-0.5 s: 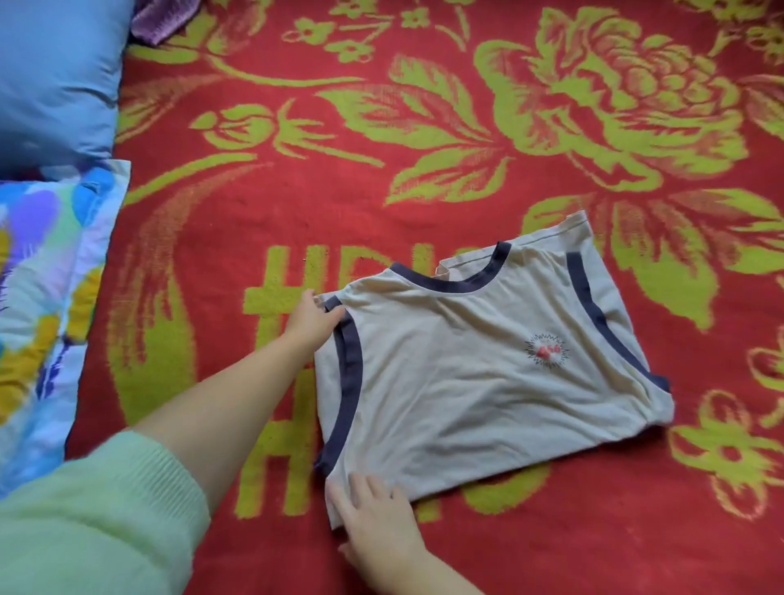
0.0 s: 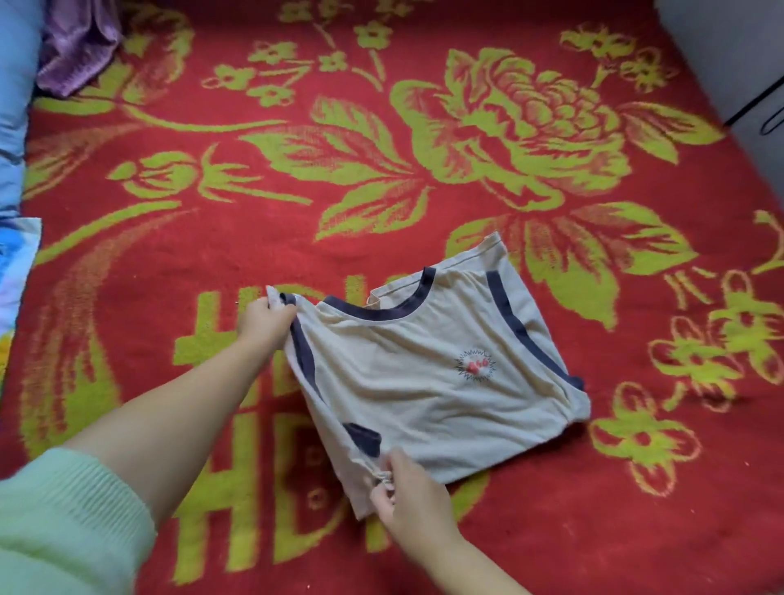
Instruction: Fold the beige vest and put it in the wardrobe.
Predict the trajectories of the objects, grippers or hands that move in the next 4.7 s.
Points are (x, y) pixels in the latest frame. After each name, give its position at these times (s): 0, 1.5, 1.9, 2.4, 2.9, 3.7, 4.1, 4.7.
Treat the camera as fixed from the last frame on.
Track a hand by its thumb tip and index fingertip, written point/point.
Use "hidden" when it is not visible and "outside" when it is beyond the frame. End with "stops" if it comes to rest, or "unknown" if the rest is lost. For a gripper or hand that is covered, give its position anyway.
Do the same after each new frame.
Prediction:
beige vest with navy trim: (429, 374) (627, 420) (610, 250) (492, 431) (464, 365) (449, 351) (431, 380) hidden
left hand: (291, 308)/(290, 315) (463, 438)/(488, 457) (395, 190)/(436, 217) (419, 523)/(452, 463) (409, 329)/(398, 284) (393, 373)/(411, 342) (329, 412)/(353, 361) unknown
right hand: (378, 477)/(382, 460) (645, 392)/(662, 404) (700, 133)/(661, 162) (572, 468)/(526, 458) (510, 310)/(488, 267) (499, 360)/(451, 345) (505, 348)/(448, 344) unknown

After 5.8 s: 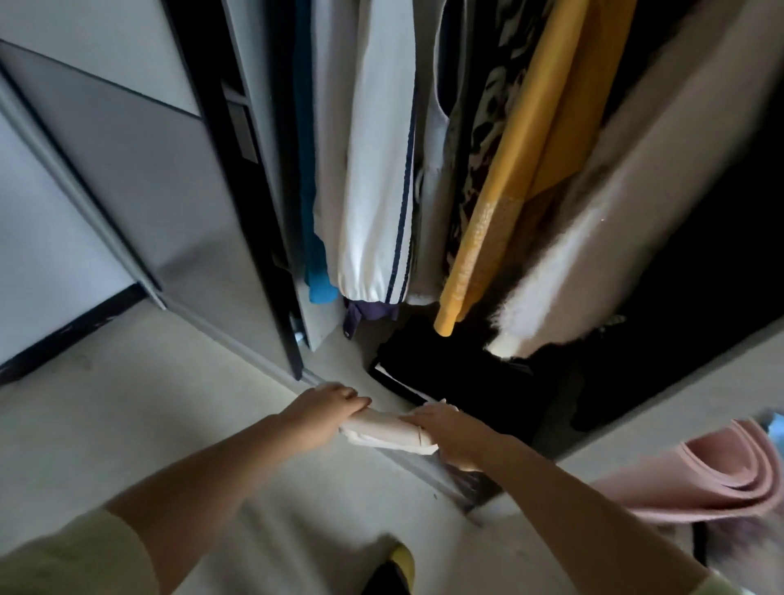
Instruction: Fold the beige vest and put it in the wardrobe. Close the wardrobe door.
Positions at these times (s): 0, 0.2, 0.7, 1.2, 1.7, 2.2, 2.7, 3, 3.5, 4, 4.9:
beige vest with navy trim: (388, 431) (392, 396) (423, 332) (426, 352) (419, 349) hidden hidden hidden hidden hidden hidden
grey sliding wardrobe door: (141, 159) (141, 159) (141, 159) (141, 159) (141, 159) (141, 159) outside outside outside outside outside
left hand: (332, 407)/(369, 392) (345, 381)/(374, 376) (408, 327)/(416, 320) (402, 357)/(419, 348) (358, 386)/(377, 378) (247, 245)/(257, 233) (190, 76)/(195, 54) (197, 79)/(198, 56) (246, 99)/(253, 65) (364, 143)/(381, 95) (668, 241)/(760, 192)
right hand: (433, 432)/(397, 409) (434, 403)/(400, 387) (443, 343)/(433, 328) (446, 381)/(436, 357) (408, 387)/(405, 379) (289, 252)/(279, 249) outside outside outside outside/(384, 13) outside

